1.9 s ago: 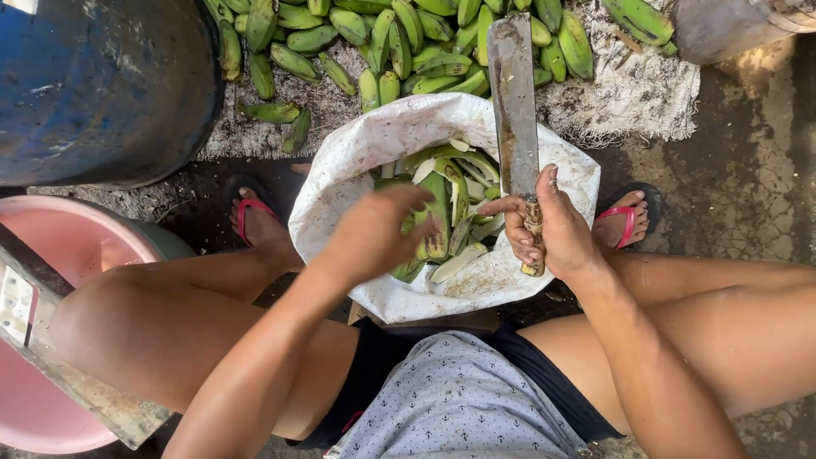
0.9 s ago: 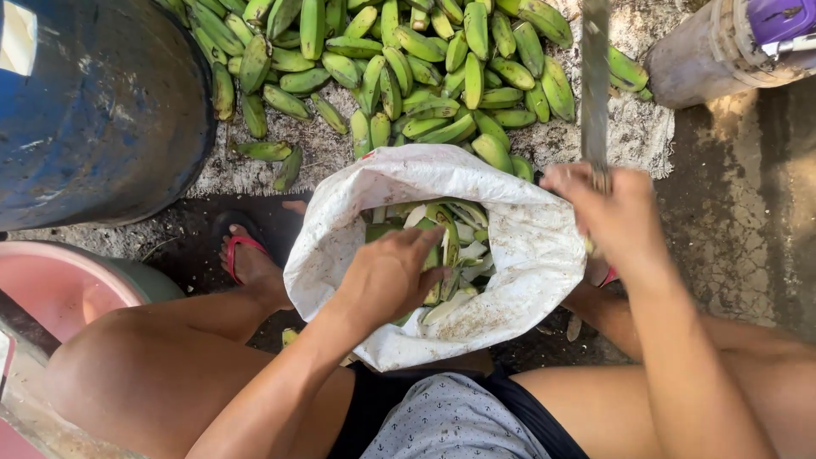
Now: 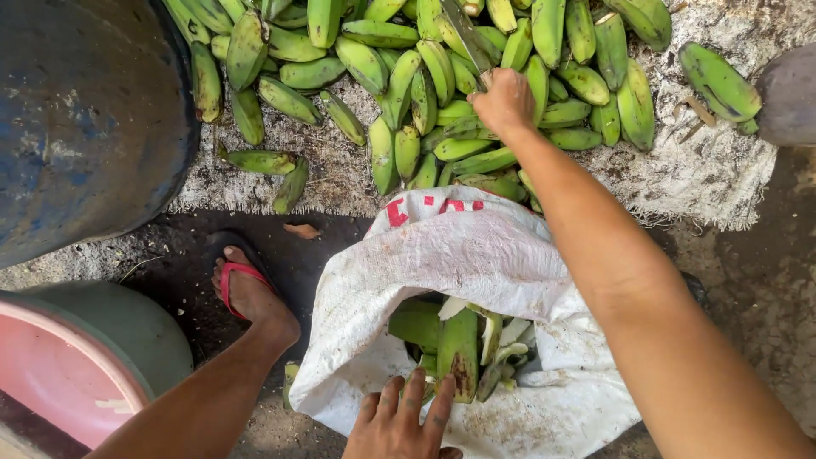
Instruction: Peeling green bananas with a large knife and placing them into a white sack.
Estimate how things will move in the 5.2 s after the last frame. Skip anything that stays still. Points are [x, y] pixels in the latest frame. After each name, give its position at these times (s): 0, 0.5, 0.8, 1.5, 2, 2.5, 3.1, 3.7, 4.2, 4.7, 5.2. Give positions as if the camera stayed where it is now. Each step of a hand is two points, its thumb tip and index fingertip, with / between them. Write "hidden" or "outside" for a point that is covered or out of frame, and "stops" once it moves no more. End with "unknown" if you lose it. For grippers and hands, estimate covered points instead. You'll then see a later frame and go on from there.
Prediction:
large knife: [467, 38] [653, 148] [605, 341] outside [511, 383] [503, 389] [497, 415] [488, 444] [499, 447] [540, 324] [544, 344]
green banana: hidden [528, 244] [509, 430] [481, 403] outside [414, 455] outside outside outside [501, 420] [516, 441]
left hand: [471, 446]/[450, 378] outside/[475, 435] outside/[496, 394] [488, 458]/[465, 411] outside/[474, 444] outside/[430, 408] outside outside outside/[446, 447] outside/[501, 382] outside/[514, 411]
right hand: [471, 99]/[483, 100] [604, 253]/[597, 241] outside/[572, 443] outside [526, 436]/[531, 453] [553, 449]/[492, 453] [529, 458]/outside outside outside [506, 444]/[509, 426] [521, 427]/[527, 451]

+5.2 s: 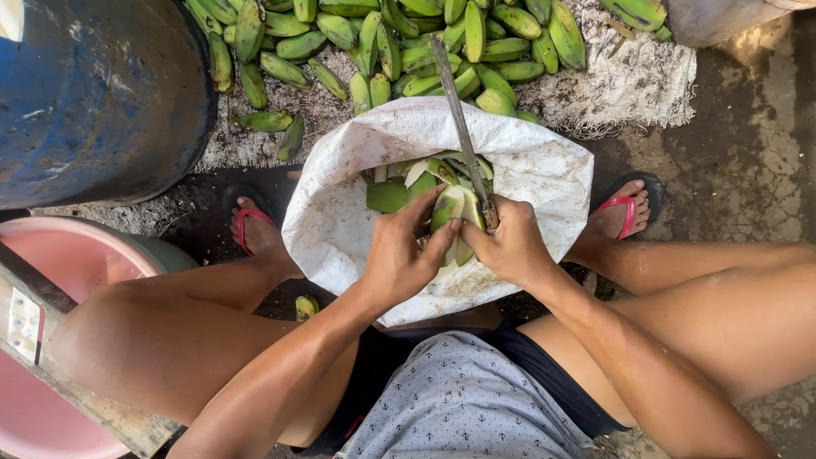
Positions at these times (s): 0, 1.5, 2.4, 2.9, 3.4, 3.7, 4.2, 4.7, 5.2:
large knife: [464, 138] [433, 142] [496, 105] [461, 165] [406, 242] [393, 244] [510, 142] [581, 24] [433, 60]
green banana: [455, 219] [446, 213] [439, 213] [412, 213] [418, 220] [423, 220] hidden hidden hidden
left hand: [455, 225]/[447, 188] [461, 219]/[450, 182] [425, 207]/[429, 174] [412, 187]/[435, 180] [419, 187]/[435, 202] [422, 188]/[443, 200] outside/[28, 72] [443, 292]/[442, 228] [434, 319]/[434, 255]
right hand: [463, 218]/[470, 237] [456, 236]/[457, 239] [479, 199]/[484, 214] [475, 235]/[463, 253] [461, 248]/[484, 307] [442, 239]/[475, 310] [520, 218]/[468, 255] [539, 102]/[535, 137] [492, 79]/[482, 74]

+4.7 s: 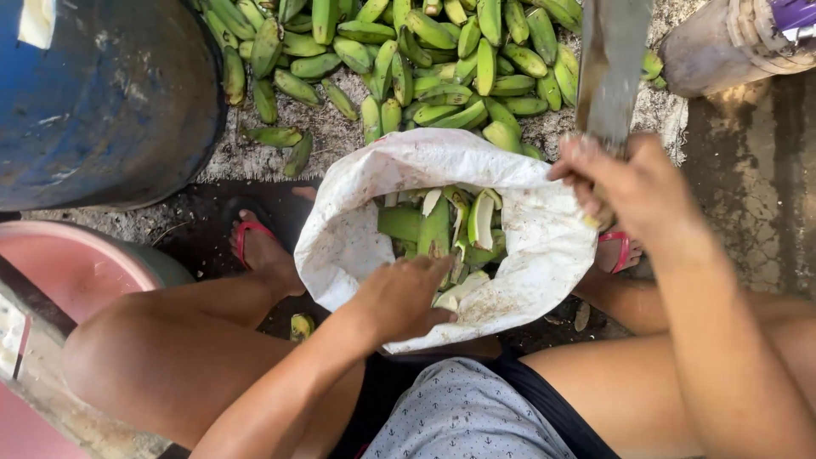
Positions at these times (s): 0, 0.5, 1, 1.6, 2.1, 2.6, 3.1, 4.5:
large knife: [611, 79] [447, 90] [435, 102] [533, 17] [477, 233] [428, 286] [471, 209] [448, 251]
green banana: [460, 117] [460, 117] [460, 117] [496, 121] [442, 259] [446, 266] [420, 257] [445, 276]
left hand: [458, 320]/[457, 255] [443, 346]/[444, 280] [441, 327]/[440, 271] [447, 217]/[439, 204] [455, 294]/[435, 271] [452, 303]/[441, 277] [435, 267]/[422, 232] [457, 321]/[438, 277]
right hand: [566, 146]/[559, 178] [503, 112]/[493, 106] [486, 132]/[481, 129] [518, 132]/[526, 141] [490, 278]/[509, 278] [468, 300]/[500, 316] [502, 240]/[481, 288] [483, 267]/[512, 295]

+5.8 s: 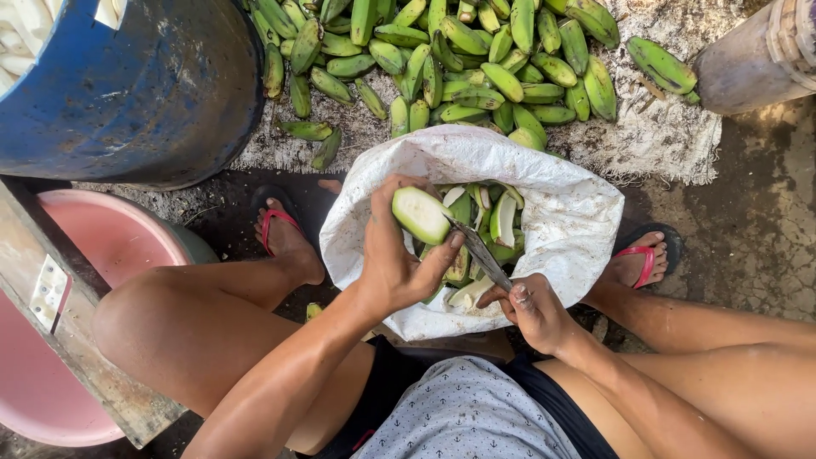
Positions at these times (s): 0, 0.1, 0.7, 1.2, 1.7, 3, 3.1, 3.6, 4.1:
large knife: [486, 259] [478, 249] [464, 234] [508, 224] [502, 156] [541, 141] [554, 133] [613, 132] [501, 158]
green banana: [422, 217] [422, 209] [422, 199] [425, 200] [481, 230] [492, 256] [480, 243] [451, 213] [483, 240]
left hand: [458, 233]/[417, 185] [450, 227]/[424, 184] [400, 189]/[412, 168] [423, 178]/[420, 170] [504, 247]/[470, 193] [497, 255]/[501, 220] [471, 208]/[477, 190] [462, 195]/[438, 183] [502, 246]/[489, 193]
right hand: [516, 281]/[476, 303] [512, 274]/[477, 296] [510, 257]/[524, 297] [541, 264]/[498, 300] [486, 254]/[504, 256] [516, 227]/[515, 236] [518, 228]/[517, 232] [531, 220]/[529, 223] [483, 256]/[488, 235]

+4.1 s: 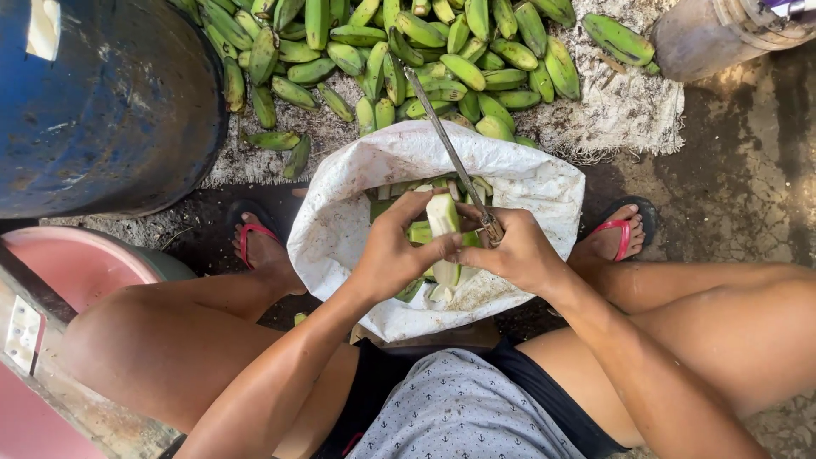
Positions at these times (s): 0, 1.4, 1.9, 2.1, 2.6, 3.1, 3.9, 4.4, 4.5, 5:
large knife: [453, 153] [459, 154] [473, 150] [453, 155] [454, 171] [465, 174] [532, 131] [435, 72] [426, 93] [409, 114]
green banana: [444, 236] [409, 195] [428, 204] [440, 225] [431, 230] [406, 214] hidden hidden hidden hidden
left hand: [460, 240]/[444, 188] [437, 192]/[414, 180] [452, 204]/[435, 194] [465, 232]/[446, 219] [460, 233]/[438, 222] [432, 203]/[413, 198] [126, 156]/[199, 92] [440, 314]/[433, 259] [437, 320]/[434, 267] [429, 330]/[423, 267]
right hand: [444, 252]/[450, 231] [451, 250]/[459, 225] [452, 238]/[478, 255] [467, 229]/[491, 243] [482, 217]/[497, 234] [476, 244]/[479, 234] [499, 223]/[495, 191] [468, 122]/[487, 116] [463, 132]/[477, 123] [454, 145]/[454, 140]

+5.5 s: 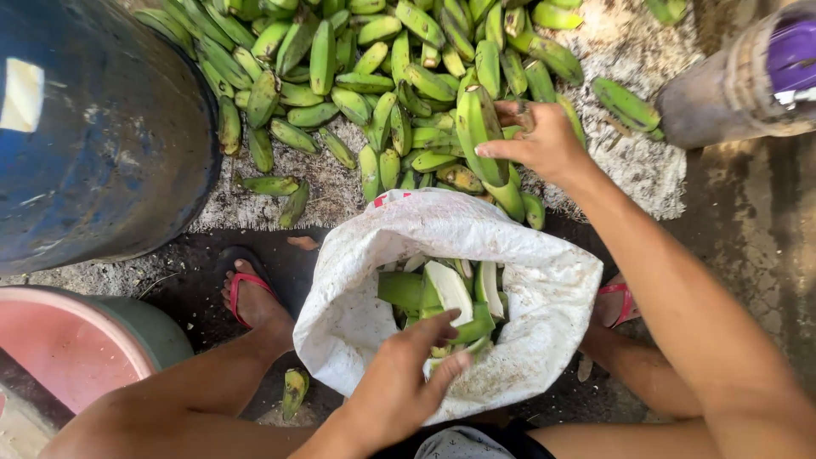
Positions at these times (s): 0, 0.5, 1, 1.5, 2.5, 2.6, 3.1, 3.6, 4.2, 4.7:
large knife: [510, 112] [566, 294] [459, 350] [450, 376] [478, 347] [477, 343] [460, 323] [456, 322] [508, 235] [530, 227]
green banana: [483, 143] [432, 361] [435, 350] [446, 353] [407, 334] [407, 338] [400, 337] [402, 320] [459, 333] [481, 331]
left hand: [469, 359]/[458, 310] [467, 369]/[452, 309] [476, 378]/[459, 339] [460, 396]/[454, 348] [446, 347]/[400, 286] [443, 350]/[403, 298] [429, 347]/[402, 299] [376, 312]/[382, 275] [474, 309]/[446, 265] [497, 389]/[468, 288]
right hand: [484, 150]/[494, 115] [550, 381]/[523, 346] [509, 381]/[529, 394] [488, 391]/[518, 393] [513, 373]/[522, 429] [510, 371]/[522, 422] [498, 356]/[500, 390] [499, 352]/[511, 390] [480, 351]/[473, 336] [495, 346]/[496, 335]

